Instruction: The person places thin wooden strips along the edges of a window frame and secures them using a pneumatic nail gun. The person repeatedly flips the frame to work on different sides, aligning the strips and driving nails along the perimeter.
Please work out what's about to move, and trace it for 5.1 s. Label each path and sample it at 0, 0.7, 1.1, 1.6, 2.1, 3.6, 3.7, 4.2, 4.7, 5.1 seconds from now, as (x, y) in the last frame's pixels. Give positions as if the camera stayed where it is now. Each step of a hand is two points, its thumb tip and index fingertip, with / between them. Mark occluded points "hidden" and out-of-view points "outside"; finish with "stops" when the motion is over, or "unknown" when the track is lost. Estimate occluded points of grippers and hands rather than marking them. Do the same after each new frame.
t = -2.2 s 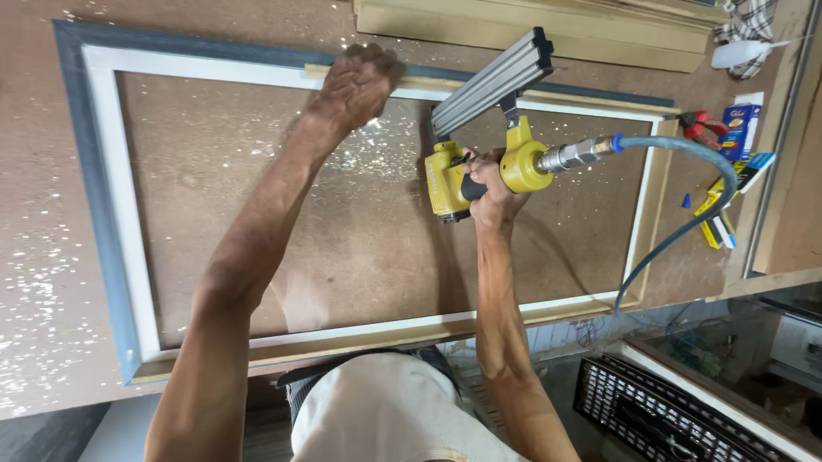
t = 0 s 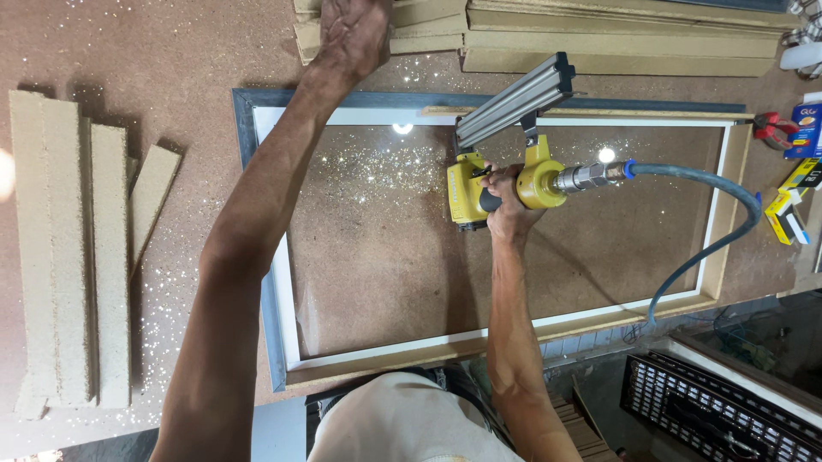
yellow pneumatic nail gun: (503, 164) (500, 159) (497, 156) (494, 145) (458, 157) (394, 165) (396, 165) (396, 165) (433, 153) (400, 122)
short wooden strip: (385, 26) (352, 112) (358, 108) (359, 108) (362, 106) (352, 111) (352, 111) (349, 109) (302, 118) (302, 118)
medium wooden strip: (112, 263) (112, 263) (112, 263) (112, 263) (112, 263) (112, 263) (112, 263) (112, 263) (112, 263) (97, 253)
left hand: (382, 12)/(391, 1) (324, 105)/(341, 100) (329, 105)/(349, 95) (342, 92)/(360, 83) (366, 102)/(377, 90) (324, 115)/(335, 106) (332, 120)/(335, 106) (325, 115)/(335, 101) (182, 213)/(161, 204) (83, 228)/(79, 215)
right hand: (498, 176)/(510, 171) (496, 171)/(507, 165) (492, 170)/(504, 160) (492, 161)/(504, 147) (455, 168)/(467, 162) (392, 182)/(402, 175) (393, 184)/(402, 179) (394, 182)/(402, 177) (433, 162)/(444, 150) (402, 132)/(416, 103)

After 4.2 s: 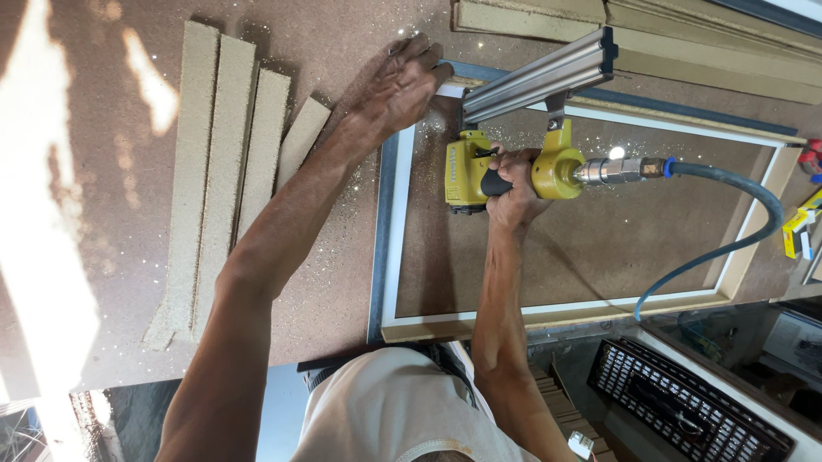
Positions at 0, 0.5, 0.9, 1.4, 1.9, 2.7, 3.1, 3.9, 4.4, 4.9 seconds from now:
yellow pneumatic nail gun: (516, 146) (540, 142) (515, 108) (507, 105) (513, 112) (485, 75) (477, 71) (469, 126) (458, 154) (462, 167)
short wooden strip: (478, 85) (457, 49) stops
medium wooden strip: (262, 164) (262, 164) (193, 140) (247, 147) (340, 139) (358, 152) (363, 159) (371, 164) stops
left hand: (428, 84)/(442, 71) (293, 166)/(277, 154) (194, 169)/(192, 155) (266, 182)/(263, 170) (362, 167)/(346, 150) (361, 184)/(349, 155) (366, 190)/(356, 160) (370, 183)/(357, 157) (372, 166)/(359, 156) (373, 177)/(360, 164)
right hand: (510, 163)/(521, 159) (537, 147)/(551, 137) (514, 114)/(533, 87) (501, 114)/(507, 98) (506, 124)/(520, 92) (497, 88)/(493, 84) (490, 81)/(489, 79) (490, 133)/(486, 130) (477, 161)/(477, 158) (482, 176)/(482, 171)

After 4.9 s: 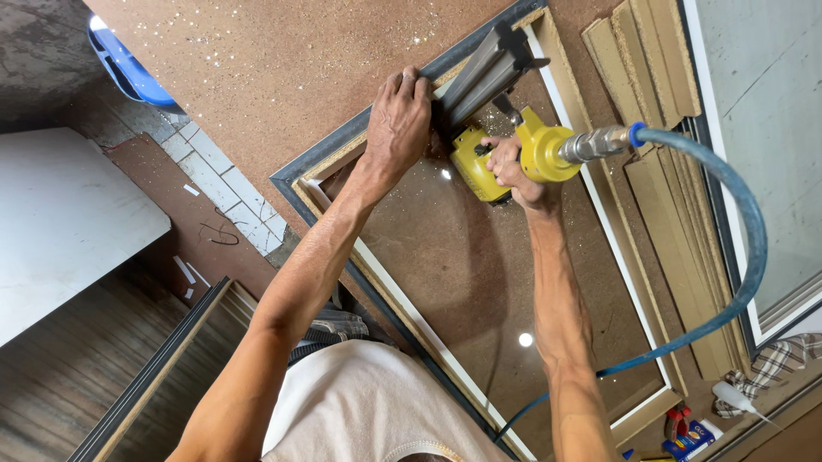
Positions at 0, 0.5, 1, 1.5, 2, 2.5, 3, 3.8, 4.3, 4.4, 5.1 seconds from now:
yellow pneumatic nail gun: (503, 135) (418, 184) (414, 183) (439, 216) (573, 437) outside outside stops
grey and white glazed frame: (501, 254) (501, 254) (501, 254) (516, 254) (497, 237) (498, 264) (494, 244) (549, 332) (516, 416) (482, 413) (295, 429)
medium wooden strip: (421, 94) (415, 95) (414, 89) (424, 95) (448, 120) (448, 120) (448, 120) hidden hidden hidden hidden
left hand: (413, 103)/(415, 83) (337, 158)/(337, 140) (337, 154)/(339, 135) (336, 146)/(338, 137) (315, 114)/(310, 107) (555, 187)/(571, 168) (608, 221)/(587, 184) (637, 339)/(606, 291) (497, 354)/(481, 337) (482, 356)/(467, 345) (418, 453)/(396, 436)
right hand: (504, 167)/(508, 163) (423, 208)/(427, 215) (425, 208)/(427, 207) (445, 244)/(448, 236) (561, 449)/(563, 447) outside (459, 436)/(459, 428) (434, 451)/(439, 409) outside outside outside

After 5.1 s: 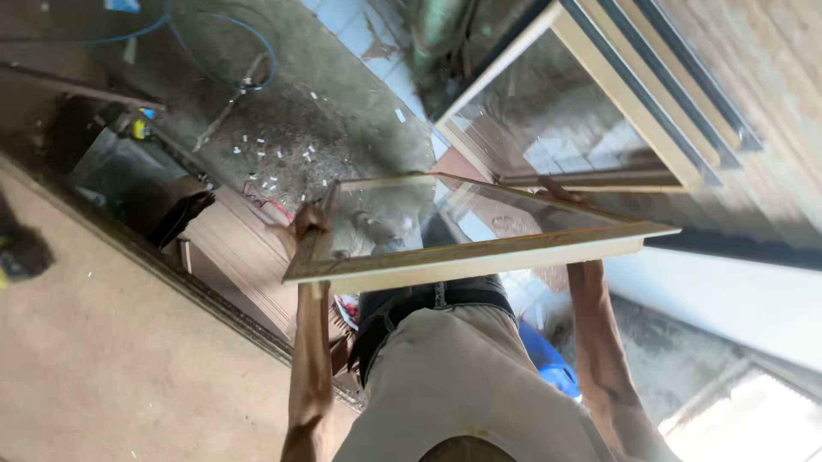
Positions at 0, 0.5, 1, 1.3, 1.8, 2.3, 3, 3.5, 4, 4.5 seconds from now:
grey and white glazed frame: (443, 231) (484, 214) (528, 155) (546, 135) (546, 135) hidden hidden hidden hidden hidden
left hand: (290, 228)/(323, 229) (420, 92)/(437, 137) (489, 21)/(502, 69) (451, 1)/(452, 28) (289, 276)/(298, 273) (271, 436)/(274, 431) (294, 433)/(302, 429) (285, 440)/(295, 434) outside outside
right hand: (582, 217)/(577, 196) (586, 279)/(594, 266) (641, 201)/(622, 178) (619, 198)/(593, 195) (349, 145)/(344, 151) (7, 417)/(14, 412) outside outside (122, 329)/(105, 319) (58, 303)/(69, 286)

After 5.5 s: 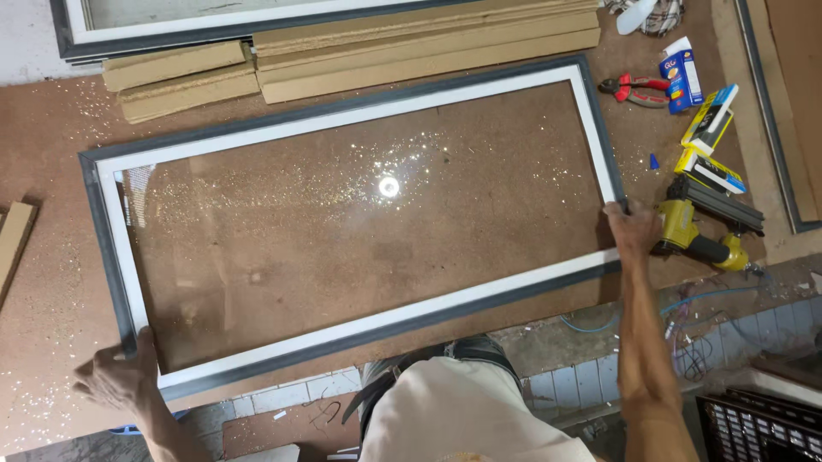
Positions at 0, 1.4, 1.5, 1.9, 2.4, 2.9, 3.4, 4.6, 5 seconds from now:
yellow pneumatic nail gun: (700, 228) (693, 231) (697, 232) (709, 221) (687, 205) (695, 205) (696, 205) (601, 106) (604, 110)
grey and white glazed frame: (360, 221) (361, 239) stops
long wooden strip: (430, 69) (426, 71) (424, 75) (401, 95) (396, 94) (401, 120) (404, 120) (396, 135) (394, 136)
left hand: (135, 328)/(120, 346) (392, 78)/(387, 67) (386, 72)/(384, 70) (377, 108)/(367, 95) (373, 91)/(372, 93) (375, 117)/(373, 122) (438, 105)/(440, 106) (438, 121)/(451, 117) (437, 123)/(449, 120)
right hand: (608, 203)/(620, 201) (715, 239)/(709, 238) (715, 238)/(713, 235) (711, 234)/(732, 214) (682, 218)/(708, 202) (690, 215)/(705, 210) (686, 225)/(698, 211) (599, 125)/(603, 130) (602, 131)/(604, 136)

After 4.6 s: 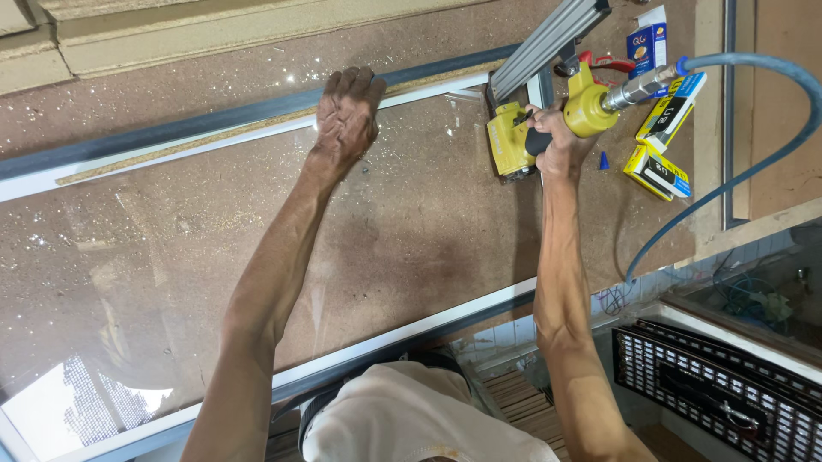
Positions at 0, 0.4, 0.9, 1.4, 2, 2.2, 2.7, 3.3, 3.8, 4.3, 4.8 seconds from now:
yellow pneumatic nail gun: (550, 105) (553, 108) (457, 124) (464, 125) (362, 142) (331, 150) (340, 153) (308, 171) (198, 184) (207, 191) (211, 190)
long wooden strip: (302, 115) (300, 117) (312, 110) (311, 111) (318, 99) (316, 98) (323, 101) (320, 97) (264, 110) (271, 114) (262, 115)
left hand: (359, 92)/(375, 88) (358, 95)/(373, 91) (371, 90)/(384, 83) (380, 92)/(389, 78) (220, 119)/(233, 115) (225, 117)/(236, 115) (238, 126)/(257, 112) (211, 114)/(229, 111) (148, 132)/(161, 127) (156, 135)/(175, 131) (148, 130)/(164, 129)
right hand: (548, 116)/(551, 123) (550, 123)/(552, 130) (459, 142)/(468, 126) (462, 139)/(473, 117) (362, 160)/(372, 144) (334, 162)/(341, 148) (344, 170)/(352, 155) (312, 189)/(320, 175) (204, 202)/(207, 181) (214, 210)/(216, 199) (217, 209)/(220, 196)

